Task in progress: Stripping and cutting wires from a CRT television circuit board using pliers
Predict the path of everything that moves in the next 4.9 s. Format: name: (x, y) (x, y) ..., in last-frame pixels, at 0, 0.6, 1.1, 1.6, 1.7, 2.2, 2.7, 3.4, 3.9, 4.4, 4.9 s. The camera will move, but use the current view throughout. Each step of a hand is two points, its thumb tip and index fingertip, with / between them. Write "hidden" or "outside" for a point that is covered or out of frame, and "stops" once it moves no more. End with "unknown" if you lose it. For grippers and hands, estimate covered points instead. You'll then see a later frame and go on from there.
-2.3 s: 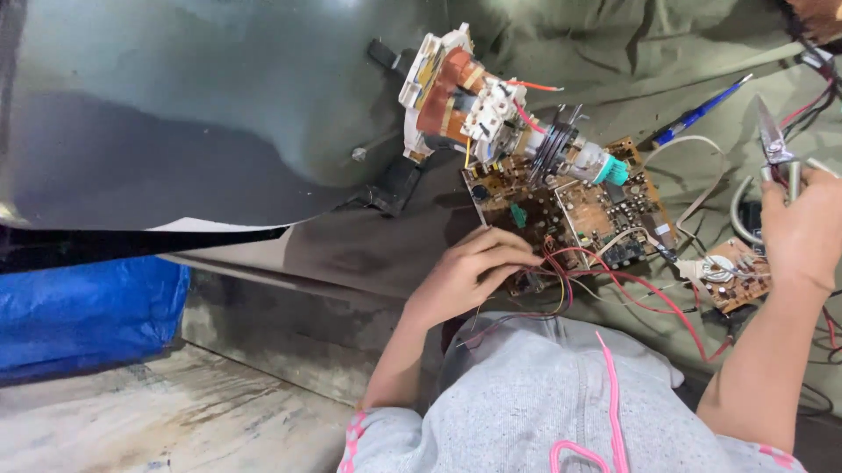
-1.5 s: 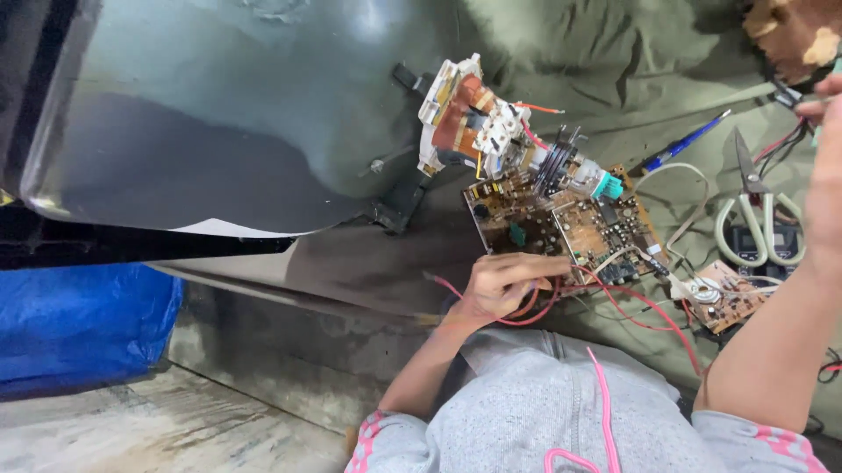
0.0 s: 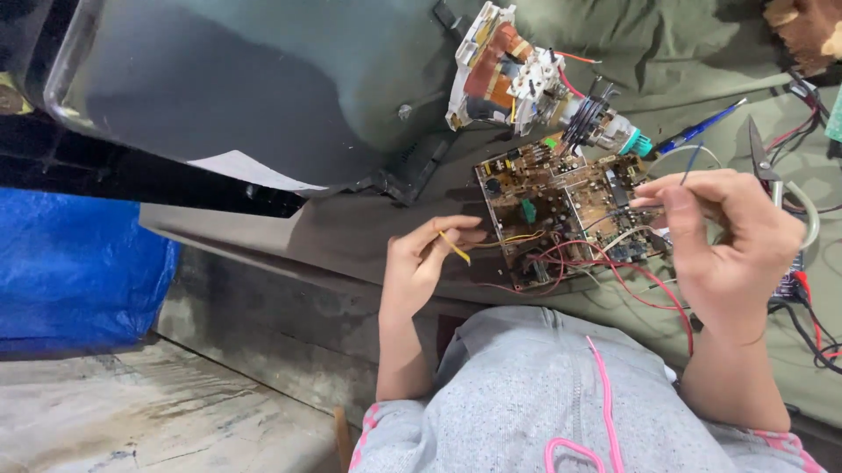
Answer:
thin blue wire: (689, 166) (673, 239) (626, 234) (513, 302) (522, 302) (521, 298) (519, 291) (510, 229) (524, 218) hidden hidden
long yellow wire: (476, 244) (482, 258) (469, 324) (490, 296) (499, 297) (484, 180) (462, 199) (470, 177) (469, 142) (475, 119) (477, 118)
thin orange-red wire: (489, 247) (443, 242) (473, 248) (466, 241) (456, 238) (468, 315) (494, 299) stops
left hand: (459, 235)/(474, 224) (437, 239)/(438, 231) (447, 250)/(451, 237) (400, 243)/(418, 233) (384, 242)/(403, 232) (349, 318)/(467, 306) (475, 210)/(472, 175) (464, 156)/(463, 129) (463, 131)/(455, 111) (467, 125)/(464, 107) (477, 136)/(459, 101)
right hand: (666, 190)/(673, 196) (649, 258)/(642, 253) (621, 246)/(598, 250) (526, 293)/(512, 282) (530, 268)/(525, 275) (493, 237)/(485, 246) (472, 260)/(459, 258) (486, 216)/(480, 184) (492, 179)/(491, 146) (497, 134)/(487, 110) (501, 115)/(490, 109)

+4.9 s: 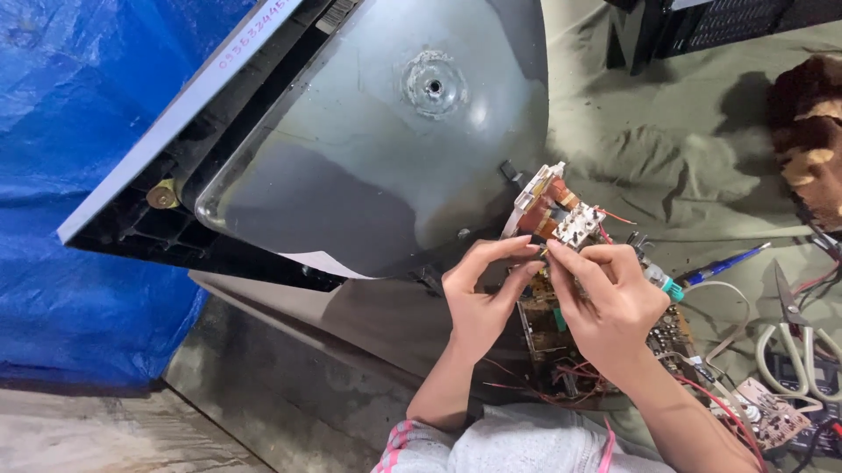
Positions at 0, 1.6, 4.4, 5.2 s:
red and black pliers: hidden hidden (840, 334) (605, 339)
long yellow wire: (543, 252) (542, 257) (577, 376) (577, 376)
right hand: (557, 245)/(550, 242) (554, 247)/(554, 246) outside (594, 419)/(595, 391)

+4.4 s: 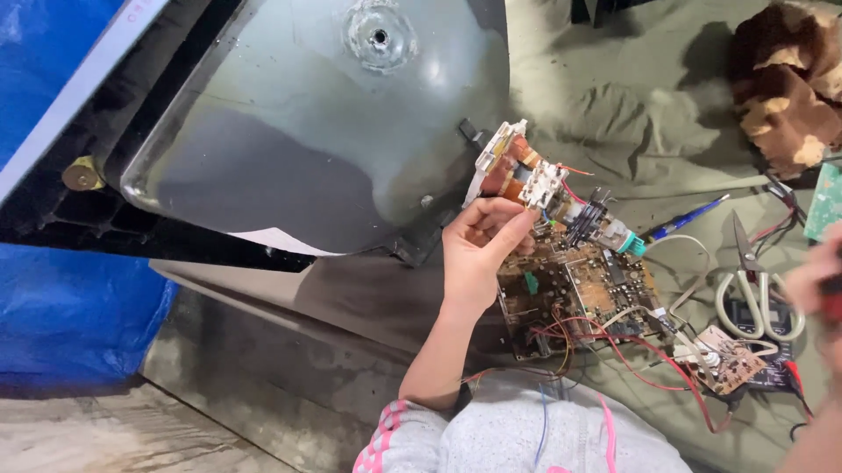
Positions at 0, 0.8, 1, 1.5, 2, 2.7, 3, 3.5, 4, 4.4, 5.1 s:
red and black pliers: (831, 284) (596, 305) (594, 294) (599, 287) (600, 286) (589, 298) (591, 306) (586, 304) (572, 300) (563, 296) (572, 298)
left hand: (525, 222)/(519, 214) (531, 227)/(520, 204) (531, 225)/(517, 208) (531, 226)/(513, 204) (532, 226)/(513, 205) (535, 225)/(504, 219) (535, 223)/(499, 221) (531, 251)/(520, 221) (543, 285)/(582, 254) (552, 319)/(582, 261) (550, 313)/(566, 254)
right hand: outside (588, 387)/(588, 359) (592, 347)/(603, 326) (610, 325)/(626, 320) (618, 318)/(637, 320) (597, 364)/(595, 354) (621, 364)/(623, 391) (642, 337)/(645, 376) (625, 328)/(628, 373) (613, 323)/(619, 367) (578, 357)/(590, 299)

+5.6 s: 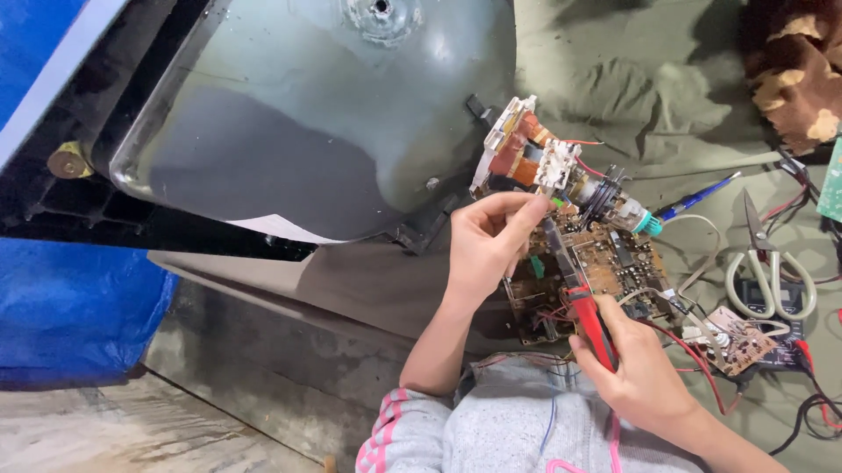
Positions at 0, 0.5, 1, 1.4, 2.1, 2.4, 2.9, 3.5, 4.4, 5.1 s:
red and black pliers: (576, 289) (579, 296) (581, 295) (573, 297) (605, 307) (605, 284) (606, 280) (601, 277) (586, 297) (584, 293)
left hand: (537, 208)/(544, 208) (532, 207)/(542, 207) (529, 204)/(542, 206) (528, 202)/(542, 206) (533, 209)/(540, 216) (534, 208)/(531, 220) (538, 208)/(528, 223) (535, 205)/(520, 225) (539, 207)/(535, 219) (531, 203)/(525, 217)
right hand: (578, 348)/(574, 311) (581, 358)/(558, 341) (616, 362)/(566, 363) (610, 387)/(544, 333) (614, 390)/(580, 296) (600, 340)/(606, 293) (608, 316)/(615, 285) (608, 311)/(617, 294) (624, 369)/(623, 370) (635, 382)/(615, 348)

